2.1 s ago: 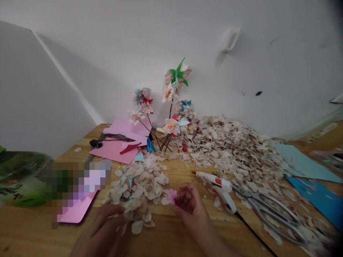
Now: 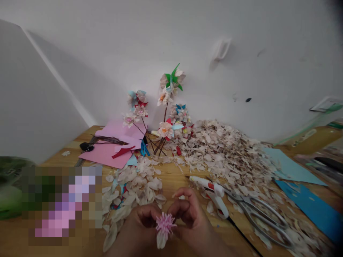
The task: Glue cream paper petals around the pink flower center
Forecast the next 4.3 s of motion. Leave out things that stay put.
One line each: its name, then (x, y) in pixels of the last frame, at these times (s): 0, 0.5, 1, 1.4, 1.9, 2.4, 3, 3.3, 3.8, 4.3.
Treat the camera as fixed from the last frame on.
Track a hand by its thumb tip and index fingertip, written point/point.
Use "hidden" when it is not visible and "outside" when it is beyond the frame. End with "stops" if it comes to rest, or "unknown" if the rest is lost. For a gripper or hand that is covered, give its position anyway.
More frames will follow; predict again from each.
pink fringed paper flower center: (165, 223) (165, 223) (165, 222) (163, 225) (155, 206) (134, 194) (131, 192) (132, 194) (150, 226) (153, 233)
cream paper petal: hidden hidden hidden hidden hidden hidden hidden hidden (163, 205) (157, 213)
left hand: (177, 241)/(163, 229) (177, 244)/(163, 224) (172, 239)/(163, 226) (171, 241)/(162, 229) (166, 214)/(159, 210) (139, 197)/(137, 186) (137, 196)/(136, 186) (140, 197)/(138, 191) (151, 223)/(155, 223) (154, 227)/(161, 223)
right hand: (164, 233)/(176, 199) (166, 225)/(178, 201) (165, 227)/(176, 200) (163, 236)/(172, 199) (168, 216)/(172, 195) (172, 206)/(169, 193) (165, 213)/(153, 200) (166, 209)/(155, 201) (166, 211)/(170, 193) (161, 221)/(166, 203)

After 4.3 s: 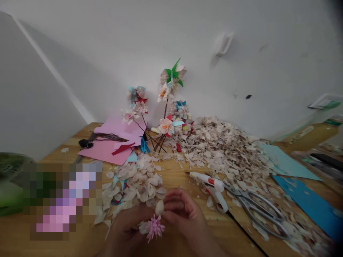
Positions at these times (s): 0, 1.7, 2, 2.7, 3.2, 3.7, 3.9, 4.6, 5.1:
pink fringed paper flower center: (155, 227) hidden (143, 208) (131, 206) (130, 202) (130, 200) (131, 200) (132, 202) (132, 202)
white hot glue gun: (210, 183) (210, 183) (210, 183) (210, 183) (210, 183) (210, 209) (186, 232) (183, 234) (183, 235)
cream paper petal: (159, 208) (159, 206) (157, 213) (148, 202) stops
right hand: (163, 215)/(167, 198) (160, 216)/(166, 192) (157, 221)/(164, 194) (188, 243)/(177, 218) (213, 201)/(213, 186) (198, 206)/(194, 202) (183, 223)/(177, 225) (184, 220)/(182, 231) (185, 220)/(183, 232)

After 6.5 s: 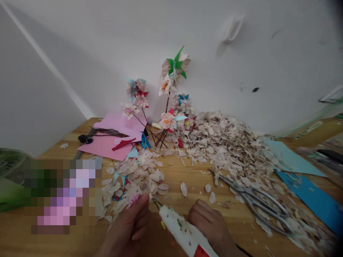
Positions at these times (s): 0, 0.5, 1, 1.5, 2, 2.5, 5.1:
pink fringed paper flower center: (133, 200) (133, 200) (135, 203) (144, 212) (148, 219) (159, 210) hidden
white hot glue gun: (186, 233) (185, 232) (197, 202) (205, 179) stops
cream paper petal: (151, 198) (151, 199) (154, 200) (163, 209) (166, 213) (176, 191) (178, 237)
left hand: (146, 194)/(135, 210) (146, 195)/(136, 210) (151, 196)/(141, 212) (165, 211)/(157, 215) (168, 221)/(161, 224) (160, 216)/(168, 213) unknown

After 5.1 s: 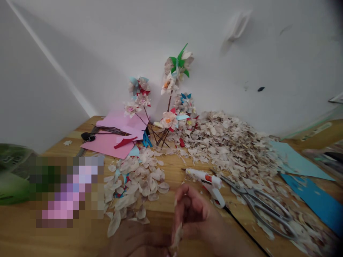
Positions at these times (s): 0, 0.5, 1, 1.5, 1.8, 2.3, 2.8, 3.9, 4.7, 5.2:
pink fringed paper flower center: hidden (166, 253) (167, 247) (156, 219) (153, 214) (152, 205) (109, 169) stops
cream paper petal: (177, 236) (175, 247) (168, 231) (159, 207) (157, 203) (156, 196) hidden hidden hidden hidden
right hand: (182, 243)/(178, 205) outside/(176, 217) (187, 246)/(175, 200) (185, 247)/(179, 190) (182, 242)/(179, 187) (175, 241)/(174, 182) (168, 202)/(170, 198) (144, 192)/(135, 185) (159, 193)/(155, 177) (163, 191)/(154, 177)

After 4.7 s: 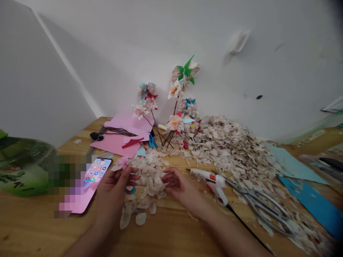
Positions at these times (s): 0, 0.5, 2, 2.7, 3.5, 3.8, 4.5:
pink fringed paper flower center: (123, 163) (123, 165) (89, 158) (96, 159) (99, 160) (106, 160) (161, 196)
cream paper petal: hidden hidden hidden hidden hidden (131, 165) (172, 207)
left hand: (132, 166)/(128, 169) (130, 166)/(133, 171) (106, 154)/(109, 156) (111, 155)/(115, 158) (113, 156)/(111, 157) (118, 157)/(122, 159) (165, 200)/(160, 202)
right hand: (167, 189)/(163, 174) (171, 188)/(163, 174) (148, 186)/(142, 173) (128, 176)/(122, 172) (127, 177)/(120, 174) (137, 173)/(133, 163) (176, 206)/(169, 195)

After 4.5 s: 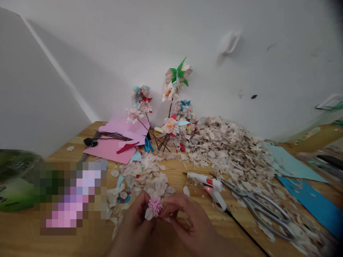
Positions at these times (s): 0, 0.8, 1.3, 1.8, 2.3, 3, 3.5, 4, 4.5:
pink fringed paper flower center: (155, 206) (148, 192) (150, 193) (157, 200) (159, 206) (151, 198) (150, 197) (149, 194) (150, 191)
white hot glue gun: (208, 183) (208, 183) (208, 183) (208, 183) (208, 183) (208, 183) (209, 183) (212, 196) (203, 212)
cream paper petal: (167, 218) (167, 204) (160, 201) (167, 210) (169, 215) (163, 204) (161, 202) (161, 200) (160, 197)
left hand: (160, 210)/(155, 212) (162, 199)/(161, 204) (158, 200)/(160, 202) (166, 208)/(164, 212) (167, 208)/(163, 222) (161, 199)/(159, 211) (159, 198)/(157, 204) (158, 196)/(157, 205) (158, 193)/(156, 201)
right hand: (171, 216)/(163, 204) (176, 216)/(177, 191) (171, 220)/(166, 196) (176, 207)/(176, 193) (171, 217)/(172, 196) (208, 232)/(205, 230) (209, 200)/(207, 183) (200, 202)/(196, 197) (191, 218)/(193, 220)

